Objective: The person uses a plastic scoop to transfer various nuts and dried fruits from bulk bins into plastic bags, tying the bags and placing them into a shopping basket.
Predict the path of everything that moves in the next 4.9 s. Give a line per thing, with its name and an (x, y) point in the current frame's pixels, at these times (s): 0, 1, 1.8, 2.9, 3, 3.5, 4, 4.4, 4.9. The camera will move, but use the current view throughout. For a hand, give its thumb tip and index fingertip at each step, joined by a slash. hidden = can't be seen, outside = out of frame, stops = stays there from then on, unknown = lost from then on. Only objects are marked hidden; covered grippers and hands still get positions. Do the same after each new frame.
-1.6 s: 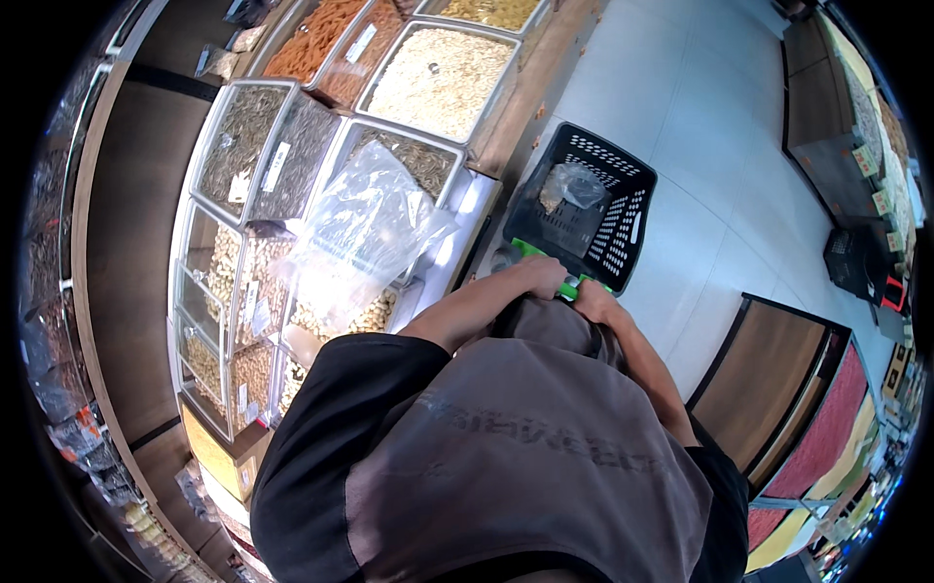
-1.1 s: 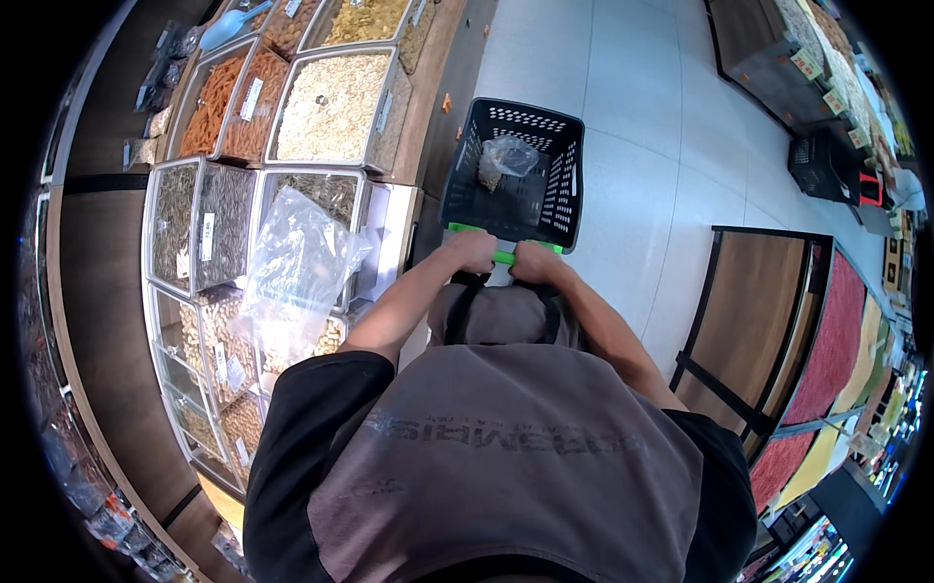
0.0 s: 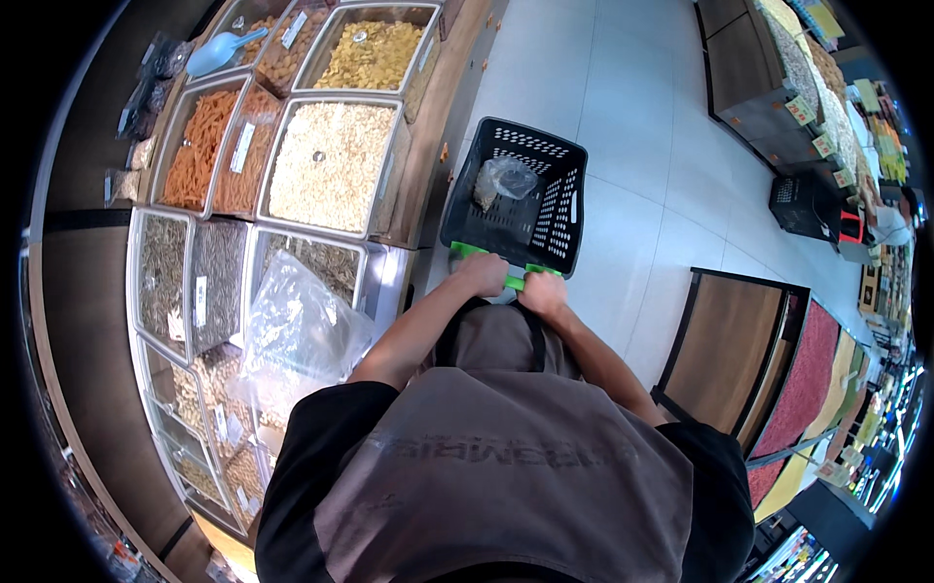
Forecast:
black shopping basket with green handle: (517, 198) (530, 163) (528, 108) (544, 53) (546, 48) (549, 19) outside outside outside
left hand: (495, 286)/(492, 282) (507, 242)/(501, 238) (527, 168)/(529, 170) (534, 96)/(528, 96) (536, 88)/(529, 89) (546, 46)/(540, 49) (551, 5)/(547, 9) outside outside
right hand: (525, 287)/(530, 287) (536, 246)/(541, 248) (556, 174)/(562, 177) (558, 106)/(563, 110) (559, 96)/(565, 100) (568, 57)/(574, 62) (571, 17)/(577, 22) outside outside

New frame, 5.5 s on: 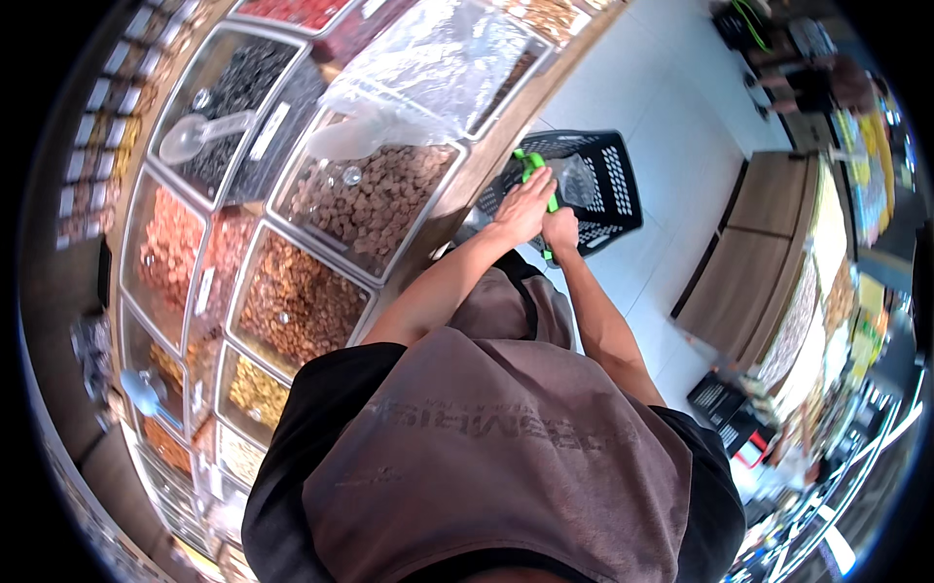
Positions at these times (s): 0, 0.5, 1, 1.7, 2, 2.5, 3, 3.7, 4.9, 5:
black shopping basket with green handle: (576, 189) (567, 172) (574, 157) (572, 145) (565, 145) (562, 153) (489, 151) stops
clear plastic bag: (430, 70) (430, 70) (430, 70) (430, 70) (430, 70) (430, 70) (425, 70) (379, 102) (299, 334) (300, 333)
left hand: (537, 209)/(551, 180) (540, 202)/(525, 181) (536, 168)/(529, 161) (531, 137)/(529, 134) (536, 158)/(529, 148) (409, 176)/(410, 171) (361, 179)/(342, 161) (298, 187)/(333, 168) (295, 253)/(264, 274) (306, 253)/(273, 272)
right hand: (543, 208)/(553, 217) (533, 148)/(534, 160) (556, 99)/(558, 104) (568, 83)/(567, 86) (567, 81)/(569, 85) (567, 70)/(561, 78) (412, 81)/(427, 43) (360, 182)/(361, 169) (388, 146)/(390, 126) (385, 150)/(387, 129)

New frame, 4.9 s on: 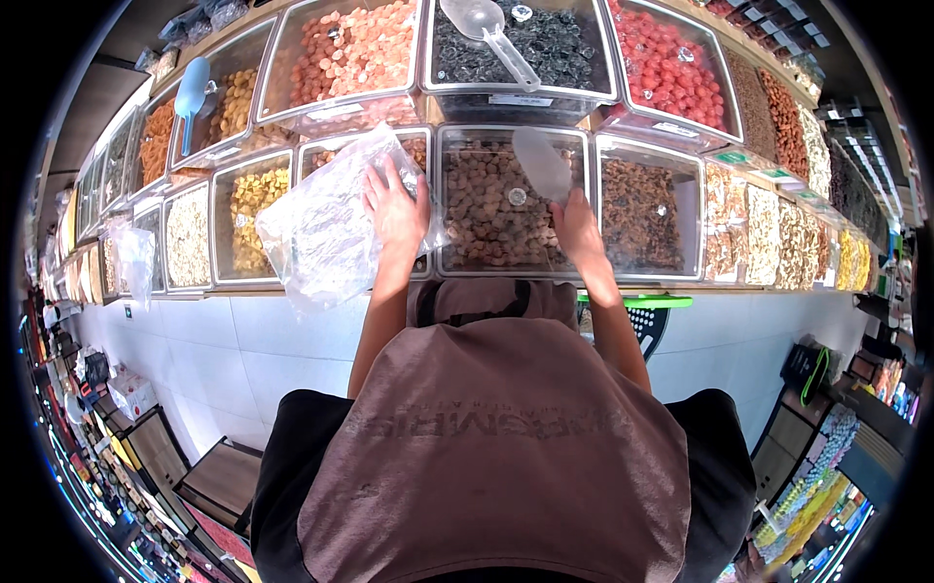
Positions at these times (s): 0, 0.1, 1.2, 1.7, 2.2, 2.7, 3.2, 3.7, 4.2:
clear plastic bag: (343, 219) (343, 218) (344, 215) (344, 215) (343, 218) (341, 218) (350, 219) (365, 214) (366, 213)
translucent plastic scoop: (544, 168) (534, 168) (508, 193) (668, 193) (652, 184) (662, 183) (673, 181) (560, 212) (558, 220)
clear bin lid with knob: (514, 198) (514, 198) (531, 197) (645, 217) (654, 218) (655, 210) stops
left hand: (421, 180)/(382, 159) (424, 188)/(388, 166) (421, 210)/(403, 179) (421, 212)/(403, 179) (421, 213)/(402, 181) (420, 212)/(402, 181) (412, 211)/(404, 180) (434, 205)/(431, 177) (441, 208)/(437, 178)
right hand: (555, 205)/(571, 197) (551, 207)/(568, 197) (532, 220)/(548, 205) (660, 230)/(678, 211) (664, 218)/(678, 206) (669, 215)/(683, 204) (675, 216)/(693, 207) (580, 236)/(599, 243) (569, 237)/(585, 247)

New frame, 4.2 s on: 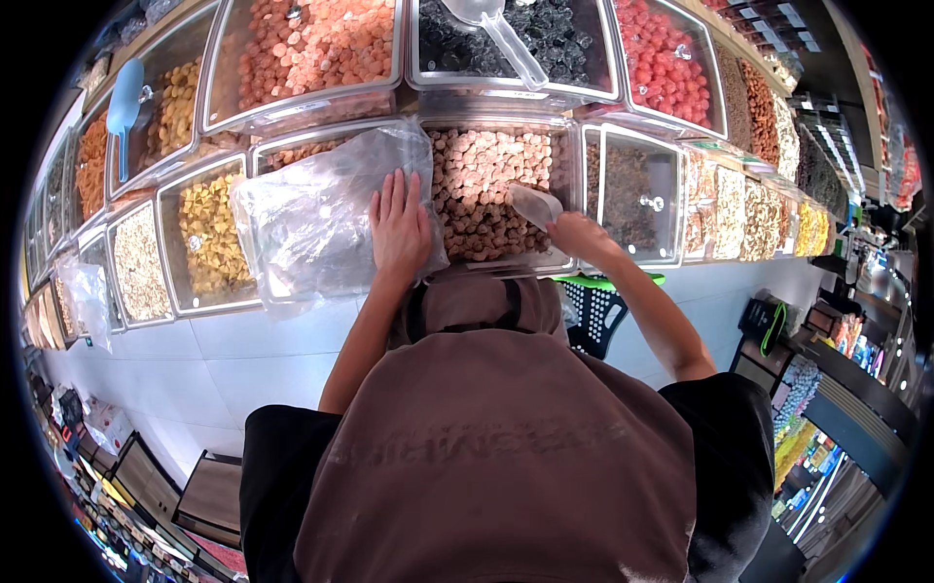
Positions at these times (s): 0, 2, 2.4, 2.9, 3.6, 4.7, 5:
clear plastic bag: (333, 216) (334, 216) (340, 219) (337, 225) (324, 235) (328, 224) (327, 223)
translucent plastic scoop: (537, 208) (476, 208) (494, 201) (449, 187) (441, 174) (517, 149) (507, 147)
left hand: (420, 208)/(414, 175) (415, 209)/(410, 174) (413, 207)/(406, 173) (396, 210)/(386, 172) (398, 213)/(386, 176) (421, 216)/(405, 181) unknown
right hand: (550, 226)/(564, 234) (478, 221)/(492, 229) (496, 211)/(506, 220) (473, 212)/(492, 222) (470, 205)/(483, 197) (540, 165)/(562, 175) (533, 160)/(554, 169)

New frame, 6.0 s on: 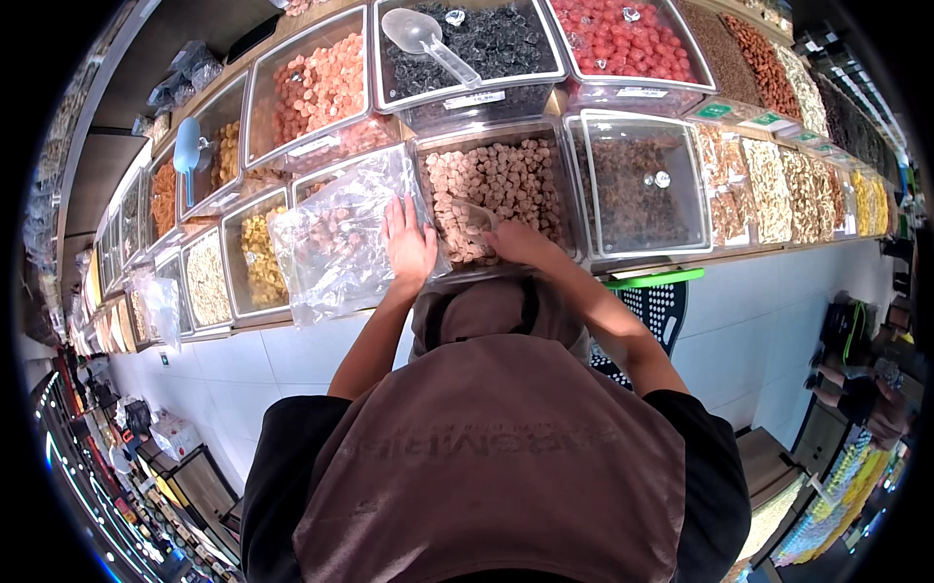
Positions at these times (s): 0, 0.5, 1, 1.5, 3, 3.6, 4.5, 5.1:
clear plastic bag: (353, 238) (354, 245) (355, 243) (352, 245) (349, 261) (354, 247) stops
translucent plastic scoop: (474, 223) (513, 225) (519, 227) (481, 222) (398, 224) (499, 229) (484, 222) (488, 206)
left hand: (425, 228)/(403, 197) (431, 237)/(406, 209) (433, 237)/(406, 210) (432, 235)/(405, 209) (383, 248)/(368, 222) (431, 240)/(409, 217) (425, 243)/(408, 218) (400, 253)/(391, 229)
right hand: (485, 233)/(500, 241) (524, 233)/(551, 247) (527, 233)/(546, 242) (490, 228)/(505, 242) (431, 223)/(426, 209) (512, 240)/(517, 240) (495, 231)/(509, 247) (508, 226)/(519, 240)

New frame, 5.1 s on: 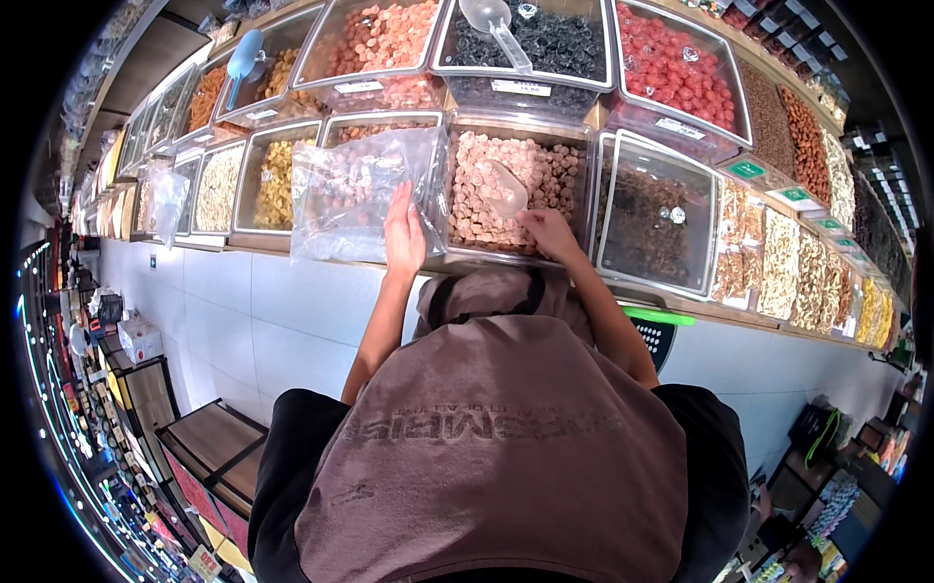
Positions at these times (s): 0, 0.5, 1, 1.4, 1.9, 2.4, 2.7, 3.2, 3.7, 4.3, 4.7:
clear plastic bag: (368, 194) (362, 199) (348, 201) (364, 194) (365, 192) (365, 189) (366, 188) (367, 186) (358, 187) (334, 190) (352, 189)
translucent plastic scoop: (506, 192) (526, 183) (411, 194) (496, 192) (546, 227) (543, 211) (543, 207) (536, 201) (530, 190) (401, 177) (456, 162)
left hand: (409, 208)/(408, 183) (396, 206)/(395, 180) (392, 200)/(392, 170) (435, 214)/(438, 182) unknown
right hand: (520, 217)/(526, 234) (535, 207)/(534, 221) (429, 217)/(441, 206) (508, 233)/(525, 232) (547, 250)/(565, 253) (552, 226)/(552, 239) (544, 222)/(550, 231) (541, 211)/(542, 233) (546, 214)/(543, 229) (414, 205)/(423, 203) (476, 200)/(490, 187)

